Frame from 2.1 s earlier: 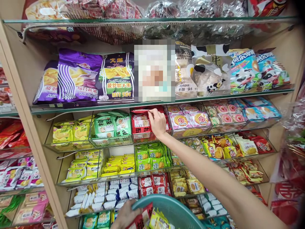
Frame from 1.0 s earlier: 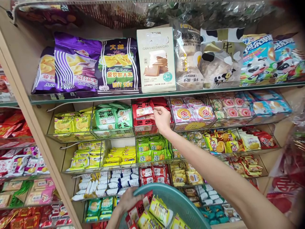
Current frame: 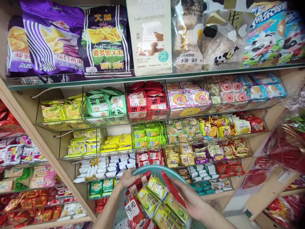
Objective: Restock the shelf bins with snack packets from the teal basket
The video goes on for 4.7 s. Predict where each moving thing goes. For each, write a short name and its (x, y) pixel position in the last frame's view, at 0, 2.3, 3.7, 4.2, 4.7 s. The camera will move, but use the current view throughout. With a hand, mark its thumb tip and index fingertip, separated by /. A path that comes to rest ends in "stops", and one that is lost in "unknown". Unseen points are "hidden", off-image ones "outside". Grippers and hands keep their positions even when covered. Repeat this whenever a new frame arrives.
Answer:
teal plastic basket: (157, 204) hidden (161, 191) (157, 189) (157, 189)
red snack packet: (173, 189) (150, 181) (142, 181) stops
right hand: (170, 178)/(171, 179) (154, 177)/(151, 175) (164, 90)/(163, 90) (161, 87)/(161, 88) (150, 93)/(148, 93)

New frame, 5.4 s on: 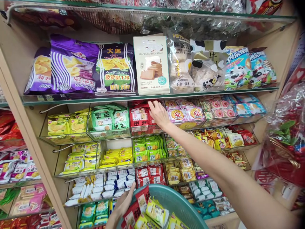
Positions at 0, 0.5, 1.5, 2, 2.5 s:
teal plastic basket: (161, 212) (163, 214) outside hidden hidden
red snack packet: (156, 114) (156, 114) (172, 163) (158, 195) (159, 203)
left hand: (135, 186)/(137, 193) (136, 184)/(137, 190) (143, 183)/(143, 191) unknown
right hand: (152, 110)/(149, 103) (153, 107)/(151, 106) (176, 165)/(172, 159) (161, 200)/(158, 190) (154, 222)/(152, 213)

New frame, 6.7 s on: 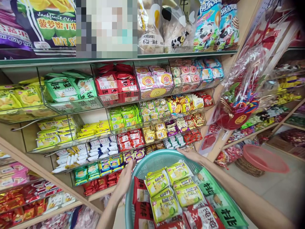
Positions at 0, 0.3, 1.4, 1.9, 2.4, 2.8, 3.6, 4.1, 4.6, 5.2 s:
teal plastic basket: (176, 197) (177, 202) (174, 193) (160, 167) (156, 159) (161, 151) (166, 148) (169, 146) (170, 151) (171, 151)
left hand: (132, 161)/(137, 160) (153, 146)/(154, 155) (152, 152)/(155, 159) (150, 139)/(149, 151) (151, 132)/(153, 141) (153, 130)/(154, 140) unknown
right hand: (177, 149)/(186, 156) (175, 150)/(184, 158) (175, 153)/(179, 161) (166, 144)/(171, 151) (160, 138)/(166, 145) (168, 115)/(174, 120) (162, 79)/(163, 72) (162, 81)/(162, 72) (165, 80)/(166, 74) (166, 78)/(168, 72)

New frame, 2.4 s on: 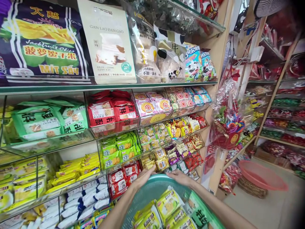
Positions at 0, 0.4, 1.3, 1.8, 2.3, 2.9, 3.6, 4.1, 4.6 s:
teal plastic basket: (167, 209) (170, 193) (175, 187) (178, 183) (183, 192) (183, 192) (186, 199) (188, 204) (190, 208)
pink spiral-print cracker packet: (163, 106) (163, 106) (163, 106) (163, 106) (166, 105) (168, 103) (171, 149) (168, 166) (159, 182)
right hand: (166, 173)/(174, 181) (174, 143)/(180, 149) (163, 106)/(162, 99) (163, 107)/(161, 99) (165, 107)/(165, 101) (167, 105)/(168, 99) (174, 151)/(172, 145) (171, 168)/(167, 163) (162, 183)/(157, 178)

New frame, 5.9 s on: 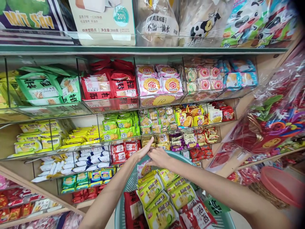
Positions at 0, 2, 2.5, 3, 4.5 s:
teal plastic basket: (172, 196) hidden (170, 169) (173, 168) (174, 179)
pink spiral-print cracker packet: (144, 169) (165, 163) stops
pink spiral-print cracker packet: (166, 70) (166, 70) (166, 70) (169, 71) (176, 74)
left hand: (153, 138)/(162, 151) (155, 80)/(149, 75) (174, 76)/(171, 63) (178, 73)/(172, 62) (184, 85)/(185, 59)

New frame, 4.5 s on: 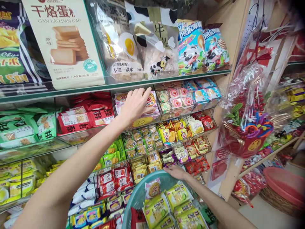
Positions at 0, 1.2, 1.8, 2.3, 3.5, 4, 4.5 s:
teal plastic basket: (169, 207) (177, 224) (175, 225) (175, 227) (171, 223) (166, 207) (162, 194)
pink spiral-print cracker packet: (148, 100) (149, 188) (147, 189) (147, 190) (133, 205) stops
left hand: (155, 109)/(152, 88) (155, 197)/(154, 175) (151, 196)/(151, 179) (149, 195)/(147, 185) unknown
right hand: (162, 166)/(169, 177) (157, 167)/(166, 177) (155, 168)/(164, 178) (155, 169)/(166, 175) (155, 164)/(158, 175) (154, 153)/(159, 158) (141, 97)/(141, 97)

